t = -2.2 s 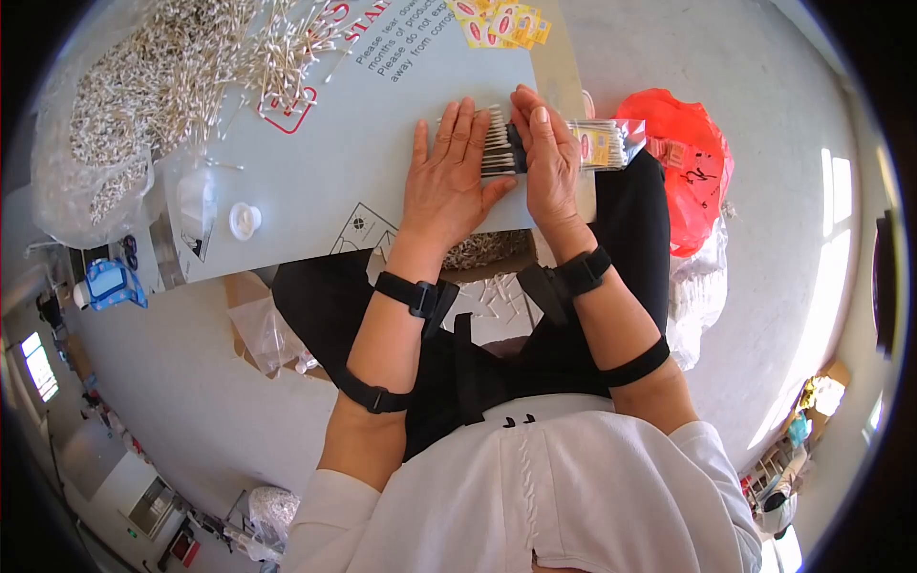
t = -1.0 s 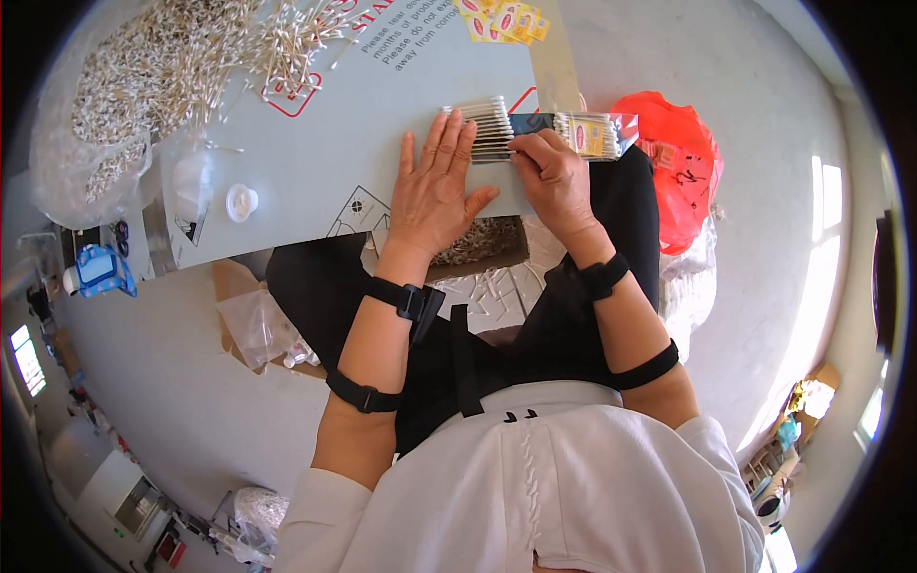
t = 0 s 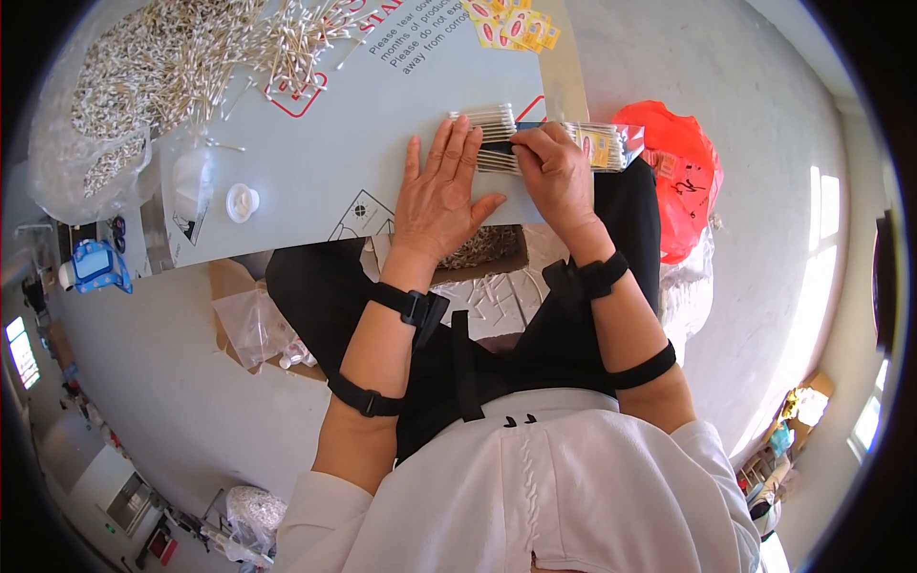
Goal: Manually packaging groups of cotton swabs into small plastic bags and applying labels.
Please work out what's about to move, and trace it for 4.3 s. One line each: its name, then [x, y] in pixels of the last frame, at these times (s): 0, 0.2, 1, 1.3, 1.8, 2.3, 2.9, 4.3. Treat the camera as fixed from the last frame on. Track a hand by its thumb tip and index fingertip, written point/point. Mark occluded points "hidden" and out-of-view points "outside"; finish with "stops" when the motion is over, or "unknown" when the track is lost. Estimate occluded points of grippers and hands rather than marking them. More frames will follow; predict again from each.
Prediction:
single cotton swab: hidden hidden hidden hidden hidden [481, 109] [464, 75] [464, 75]
right hand: [519, 148]/[518, 143] [518, 138]/[515, 132] [511, 129]/[508, 124] [510, 130]/[510, 126] [505, 122]/[507, 124] [494, 100]/[498, 98] [540, 117]/[532, 100] [549, 176]/[545, 132]

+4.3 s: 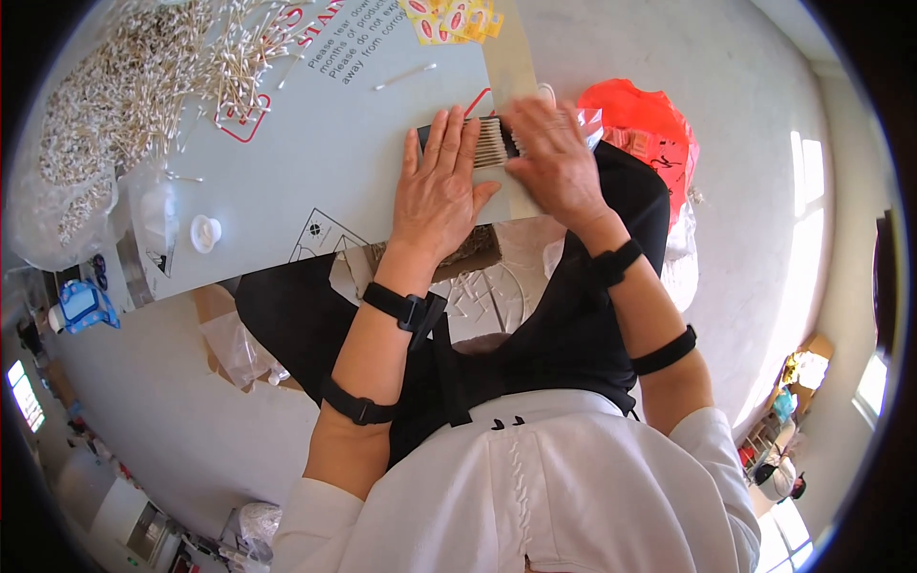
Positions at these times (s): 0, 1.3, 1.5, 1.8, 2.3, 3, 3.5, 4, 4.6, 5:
small clear swab bag with yellow label: [585, 127] [554, 134] [554, 132] [557, 132] [549, 134] [565, 132] [583, 135] [594, 132] [603, 133] [613, 131]
right hand: [507, 168]/[498, 123] [575, 108]/[557, 94] [574, 110]/[556, 96] [573, 110]/[554, 96] [586, 110]/[565, 100] [569, 121]/[572, 105] [564, 128]/[564, 108] [553, 123]/[559, 105] [561, 118]/[560, 103] [571, 116]/[561, 104]

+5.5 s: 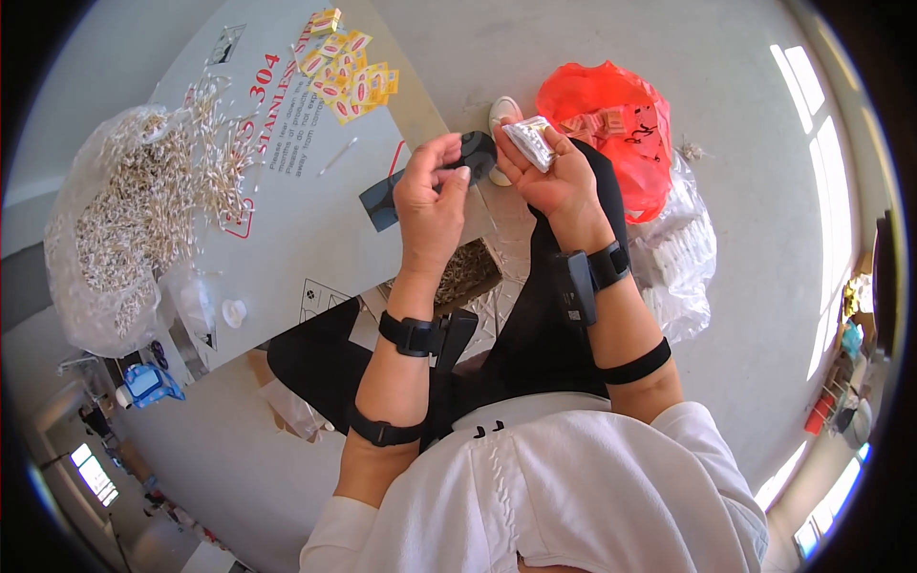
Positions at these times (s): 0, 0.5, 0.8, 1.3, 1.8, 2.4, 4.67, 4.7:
small clear swab bag with yellow label: [529, 143] [518, 176] [495, 189] [440, 199] [437, 198] [440, 200] [434, 191] [436, 190]
left hand: [462, 163]/[453, 137] [496, 186]/[504, 166] [473, 186]/[471, 181] [438, 200]/[429, 197] [426, 198]/[423, 186] [429, 197]/[429, 192] [419, 176]/[416, 174] [417, 175]/[415, 173]
right hand: [547, 126]/[524, 117] [521, 153]/[495, 153] [494, 165]/[463, 174] [448, 209]/[442, 189] [455, 193]/[452, 184] [452, 195]/[457, 190] [441, 170]/[445, 169] [440, 169]/[445, 171]

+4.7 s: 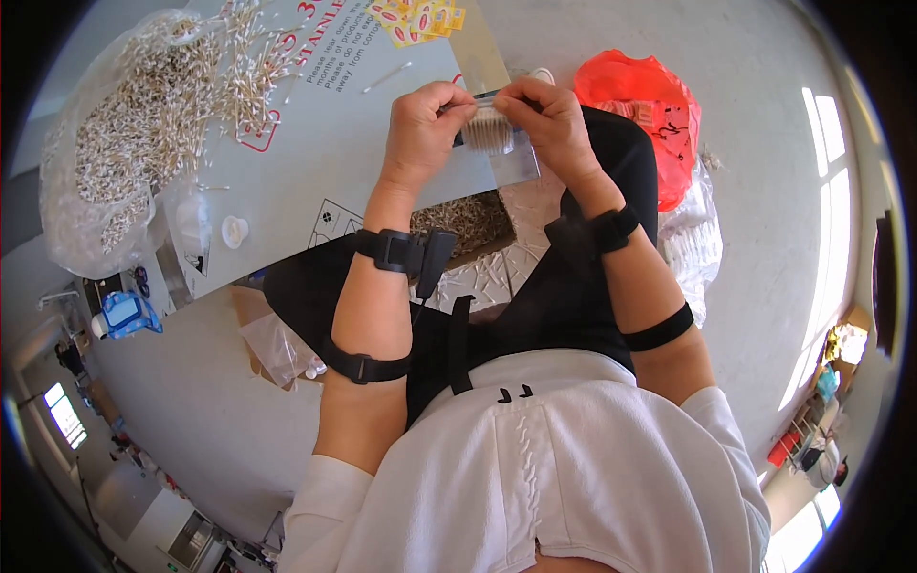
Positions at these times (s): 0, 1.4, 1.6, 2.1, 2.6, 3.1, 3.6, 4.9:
small clear swab bag with yellow label: [487, 126] [481, 133] [480, 168] [497, 227] [487, 196] [485, 204] [477, 206] [473, 193]
left hand: [471, 108]/[470, 106] [464, 191]/[470, 183] [460, 220]/[466, 215] [462, 255]/[466, 256] [462, 204]/[459, 199] [463, 174]/[462, 172] [435, 184]/[433, 184] [433, 174]/[432, 179]
right hand: [496, 107]/[500, 110] [518, 185]/[522, 180] [522, 213]/[524, 211] [528, 233]/[538, 235] [525, 186]/[533, 182] [494, 176]/[504, 171] [502, 181]/[507, 180] [517, 167]/[520, 165]

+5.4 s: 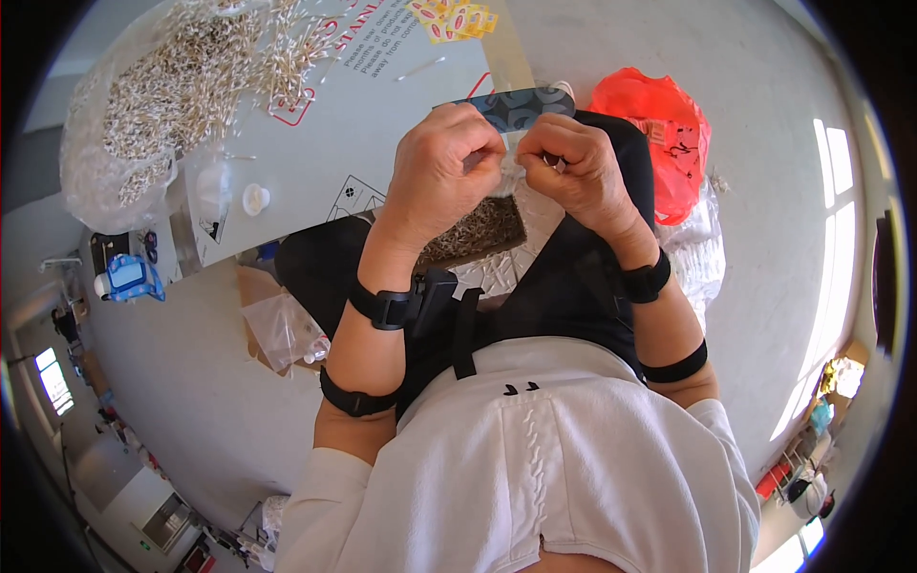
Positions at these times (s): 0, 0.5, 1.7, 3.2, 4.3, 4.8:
small clear swab bag with yellow label: [509, 169] [487, 182] [492, 220] [482, 275] [471, 250] [492, 197]
left hand: [492, 160]/[489, 152] [439, 172]/[438, 174] [449, 265]/[460, 258] [512, 300]/[500, 268] [516, 277]/[498, 229] [463, 218]/[463, 221]
right hand: [530, 165]/[532, 159] [530, 178]/[531, 169] [491, 184]/[472, 199] [484, 269]/[477, 239] [482, 261]/[474, 234] [499, 195]/[490, 181]

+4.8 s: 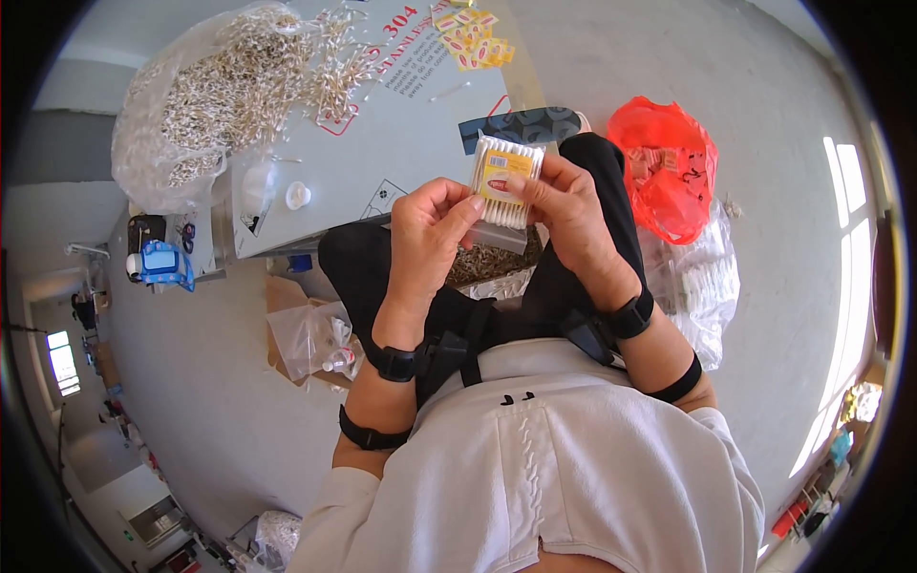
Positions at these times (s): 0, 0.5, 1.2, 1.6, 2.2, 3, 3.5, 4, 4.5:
left hand: [480, 199]/[480, 205] [464, 186]/[475, 205] [484, 205]/[476, 218] [497, 206]/[484, 225] [492, 199]/[479, 213] [502, 208]/[483, 191] [504, 199]/[492, 187] [494, 203]/[477, 178] [484, 206]/[475, 203]
right hand: [509, 178]/[503, 172] [531, 147]/[521, 159] [520, 169]/[499, 172] [526, 167]/[501, 167] [512, 170]/[511, 177] [500, 208]/[501, 189] [502, 205]/[505, 196] [504, 198]/[502, 177] [517, 196]/[503, 173]

